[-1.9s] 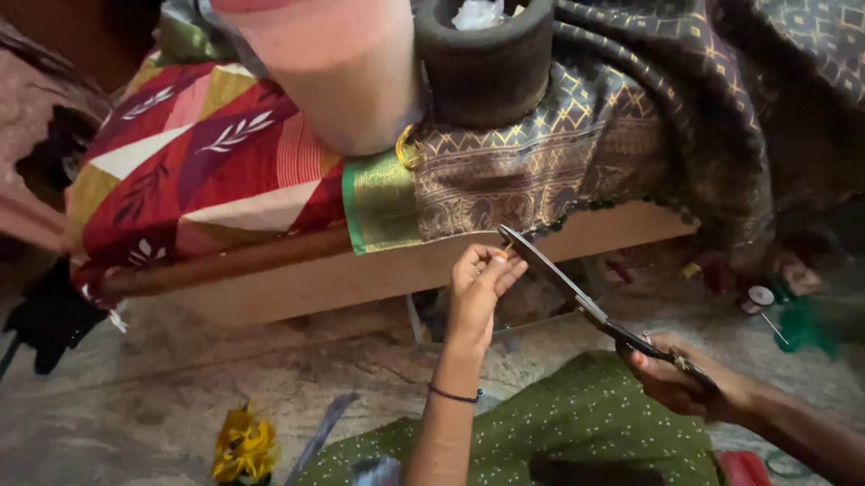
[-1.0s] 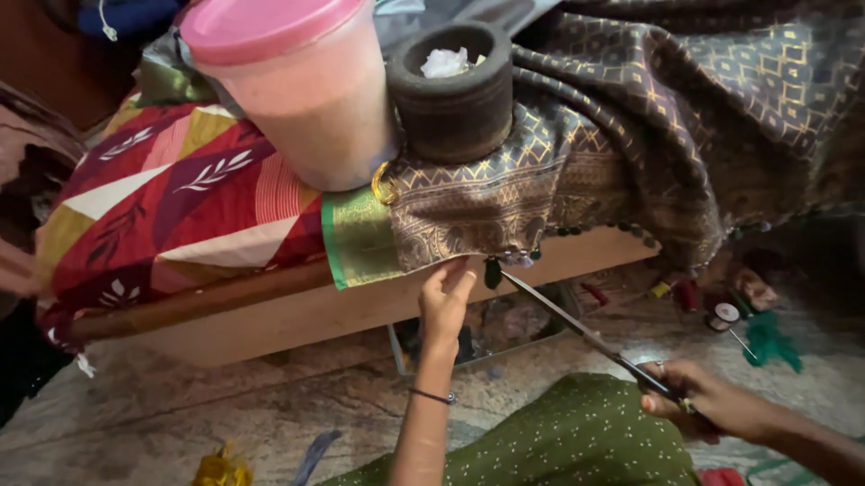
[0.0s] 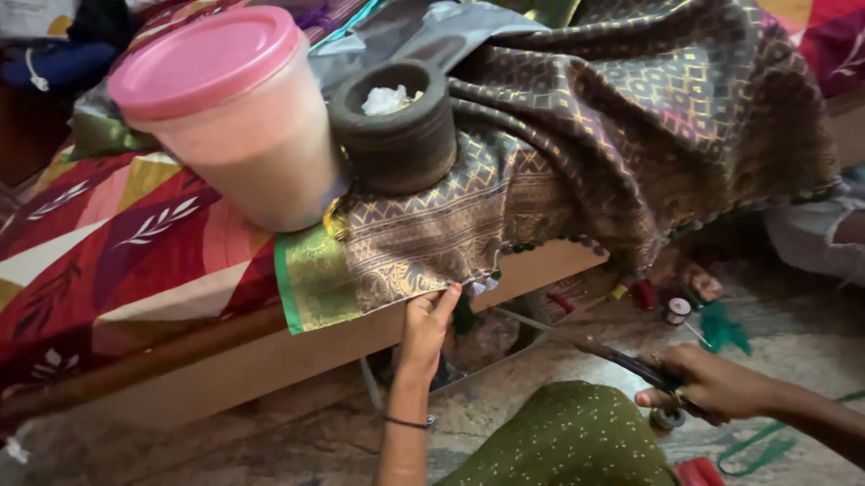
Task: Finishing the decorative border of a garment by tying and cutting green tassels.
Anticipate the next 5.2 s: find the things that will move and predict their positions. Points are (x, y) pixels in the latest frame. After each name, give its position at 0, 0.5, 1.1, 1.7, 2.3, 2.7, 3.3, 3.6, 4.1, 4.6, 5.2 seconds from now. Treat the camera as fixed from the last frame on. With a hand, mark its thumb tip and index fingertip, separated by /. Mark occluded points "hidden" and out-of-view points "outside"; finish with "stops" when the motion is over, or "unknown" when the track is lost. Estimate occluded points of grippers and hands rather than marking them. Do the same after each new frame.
black-handled scissors: (601, 351) (604, 314) (571, 284) (567, 275) (582, 313) hidden hidden hidden hidden hidden hidden
green thread bundle on a needle: (462, 315) (455, 327) (461, 332) (456, 329) (441, 330) (442, 351) (464, 361) (465, 367) (468, 372) (581, 392) hidden
brown and gold saree with green border: (568, 169) (536, 174) (535, 180) (532, 175) (548, 166) (548, 166) (548, 166) (548, 166) (548, 166) (548, 166) (561, 167)
left hand: (456, 288)/(464, 285) (456, 293)/(465, 291) (458, 299)/(471, 293) (457, 296)/(473, 295) (439, 297)/(448, 295) (430, 324)/(441, 322) (447, 336)/(457, 333) (449, 344)/(458, 342) (429, 342)/(437, 339) (412, 348)/(408, 342) (435, 306)/(435, 289)
right hand: (633, 400)/(651, 399) (665, 364)/(679, 341) (614, 324)/(615, 284) (615, 305)/(622, 278) (614, 366)/(650, 344) outside (494, 397)/(496, 393) (487, 399)/(481, 371) (502, 398)/(505, 414) (589, 403)/(592, 403) (566, 406)/(561, 422)

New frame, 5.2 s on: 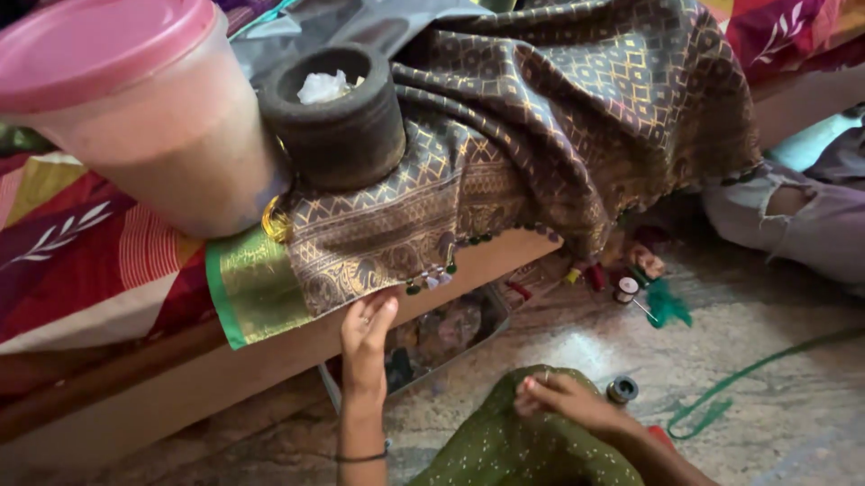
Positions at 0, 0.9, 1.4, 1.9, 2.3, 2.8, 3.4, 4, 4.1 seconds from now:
green thread bundle on a needle: hidden hidden hidden (549, 343) (563, 349) (564, 281) (638, 262) (626, 268) hidden
brown and gold saree with green border: (507, 155) (508, 152) (510, 150) (518, 148) (518, 146) (524, 159) (528, 137) (517, 144) (517, 148)
left hand: (391, 303)/(391, 285) (403, 295)/(403, 291) (405, 290)/(408, 287) (414, 286)/(420, 285) (412, 284)/(418, 279) (400, 272)/(404, 266) (388, 275)/(413, 270) (424, 287)/(425, 285) (424, 288)/(426, 285)
right hand: (529, 387)/(526, 403) (537, 361)/(527, 364) (519, 391)/(510, 393) (548, 315)/(536, 319) (568, 317)/(558, 309) (598, 229)/(586, 241) (673, 202)/(674, 218) (653, 211)/(654, 225) (633, 225)/(635, 234)

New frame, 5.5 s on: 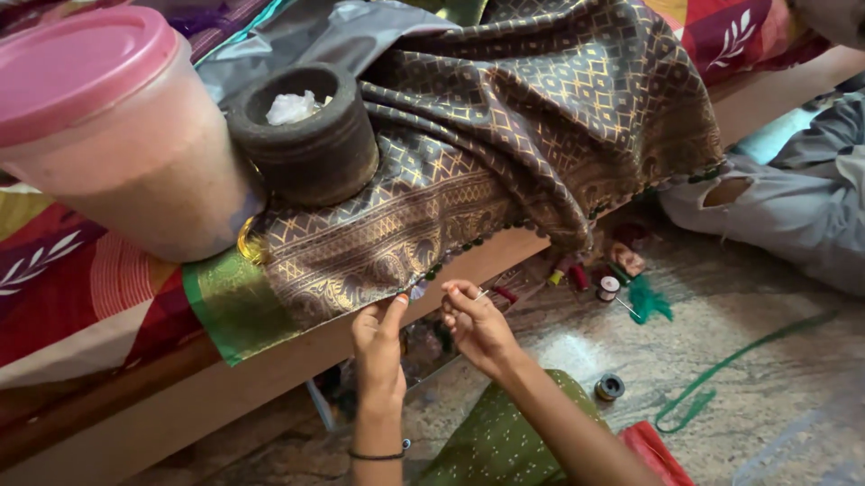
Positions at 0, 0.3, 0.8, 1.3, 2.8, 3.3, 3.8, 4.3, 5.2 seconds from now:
green thread bundle on a needle: hidden (446, 350) (438, 377) (439, 395) (447, 350) (447, 349) (451, 346) (456, 349) (457, 322)
brown and gold saree with green border: (487, 155) (491, 154) (492, 154) (501, 154) (502, 147) (513, 140) (507, 143) (498, 147) (501, 158)
left hand: (401, 299)/(404, 291) (401, 299)/(402, 292) (398, 295)/(406, 301) (383, 302)/(388, 299) (388, 302)/(390, 300) (387, 298)/(389, 296) (395, 295)/(398, 298) (409, 293)/(411, 289) (393, 302)/(397, 306)
right hand: (455, 291)/(448, 286) (450, 309)/(446, 306) (425, 352)/(425, 345) (428, 372)/(429, 368) (430, 318)/(429, 317) (433, 318)/(431, 318) (437, 316)/(436, 315) (443, 314)/(441, 313) (473, 276)/(473, 266)

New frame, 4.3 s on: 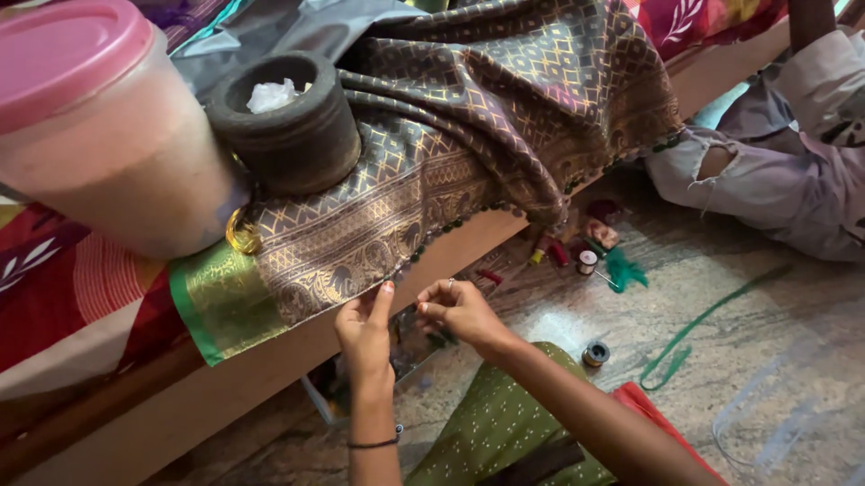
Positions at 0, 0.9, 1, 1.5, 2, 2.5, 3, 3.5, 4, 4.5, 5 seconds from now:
green thread bundle on a needle: (438, 337) (436, 311) (457, 312) (457, 284) (469, 284) (473, 283) (472, 283) (477, 282) (480, 288) (476, 290) (479, 268)
brown and gold saree with green border: (459, 135) (463, 146) (460, 142) (446, 151) (439, 151) (440, 152) (430, 152) (431, 149) (445, 148) (438, 154) (445, 155)
left hand: (386, 287)/(387, 284) (371, 297)/(375, 302) (370, 300)/(374, 300) (360, 307)/(363, 323) (354, 295)/(361, 300) (364, 298)/(369, 297) (372, 289)/(375, 285) (374, 286)/(371, 288) (335, 294)/(333, 297) (329, 294)/(325, 300) (348, 295)/(354, 293)
right hand: (422, 305)/(420, 304) (447, 264)/(447, 255) (464, 243)/(465, 246) (488, 229)/(487, 238) (490, 238)/(487, 239) (489, 236)/(489, 242) (486, 236)/(485, 239) (490, 236)/(489, 237) (486, 239)/(486, 240) (477, 241)/(478, 241) (479, 226)/(482, 230)

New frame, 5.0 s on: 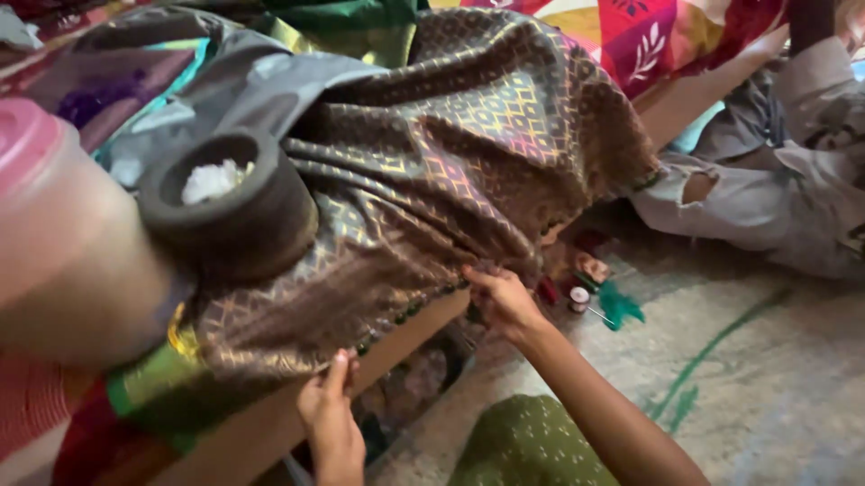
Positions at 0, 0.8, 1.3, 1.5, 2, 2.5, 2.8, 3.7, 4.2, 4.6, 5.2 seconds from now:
green thread bundle on a needle: (474, 313) (436, 394) hidden hidden hidden (385, 383) (385, 391) (383, 391) (387, 390) hidden hidden
brown and gold saree with green border: (426, 203) (443, 199) (402, 254) (396, 255) (392, 229) (392, 242) (396, 233) (390, 234) (394, 232) (407, 226) (413, 232)
left hand: (340, 359)/(346, 355) (367, 367)/(371, 361) (359, 362)/(364, 360) (355, 362)/(361, 359) (350, 364)/(355, 362) (344, 366)/(351, 363) (346, 366)/(355, 369) (345, 366)/(351, 361) (348, 366)/(355, 363) (354, 358)/(364, 364) (357, 357)/(362, 352)
right hand: (469, 270)/(473, 273) (423, 374)/(417, 372) (386, 358)/(377, 349) (386, 358)/(385, 354) (385, 357)/(375, 349) (377, 363)/(373, 356) (378, 367)/(372, 358) (377, 367)/(369, 362) (380, 370)/(375, 362) (382, 367)/(381, 361) (364, 341)/(362, 340)

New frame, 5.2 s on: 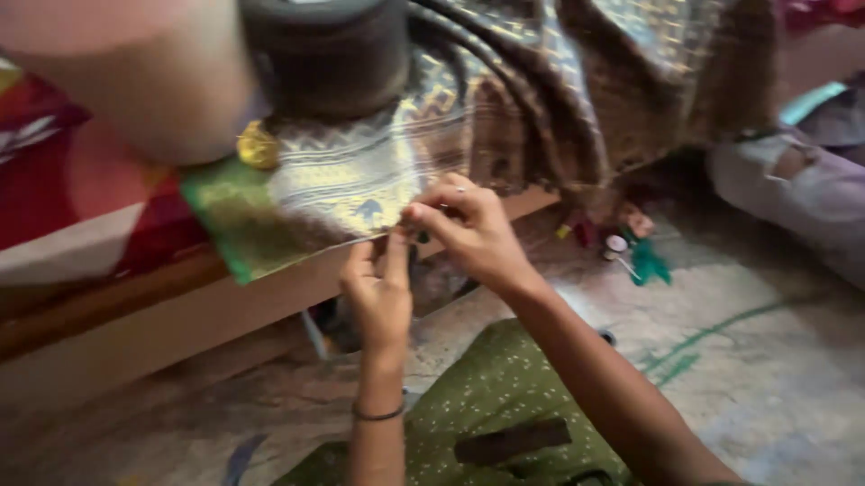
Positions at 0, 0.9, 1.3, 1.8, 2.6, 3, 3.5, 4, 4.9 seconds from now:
green thread bundle on a needle: hidden (433, 237) (436, 256) (430, 249) (425, 268) (399, 230) (380, 220) (407, 238) (433, 225)
brown and gold saree with green border: (507, 108) (538, 80) (544, 83) (551, 73) (530, 88) (501, 82) (503, 109) (497, 99) (513, 90)
left hand: (399, 229)/(404, 227) (411, 214)/(409, 197) (402, 219)/(406, 202) (393, 221)/(401, 206) (390, 249)/(399, 228) (388, 232)/(401, 216) (371, 236)/(395, 225) (394, 235)/(390, 212) (407, 244)/(388, 230)
right hand: (415, 213)/(412, 212) (417, 193)/(412, 180) (419, 180)/(412, 169) (416, 179)/(416, 173) (413, 179)/(409, 176) (398, 141)/(398, 143) (373, 110)/(375, 108) (453, 227)/(442, 236) (413, 234)/(411, 252)

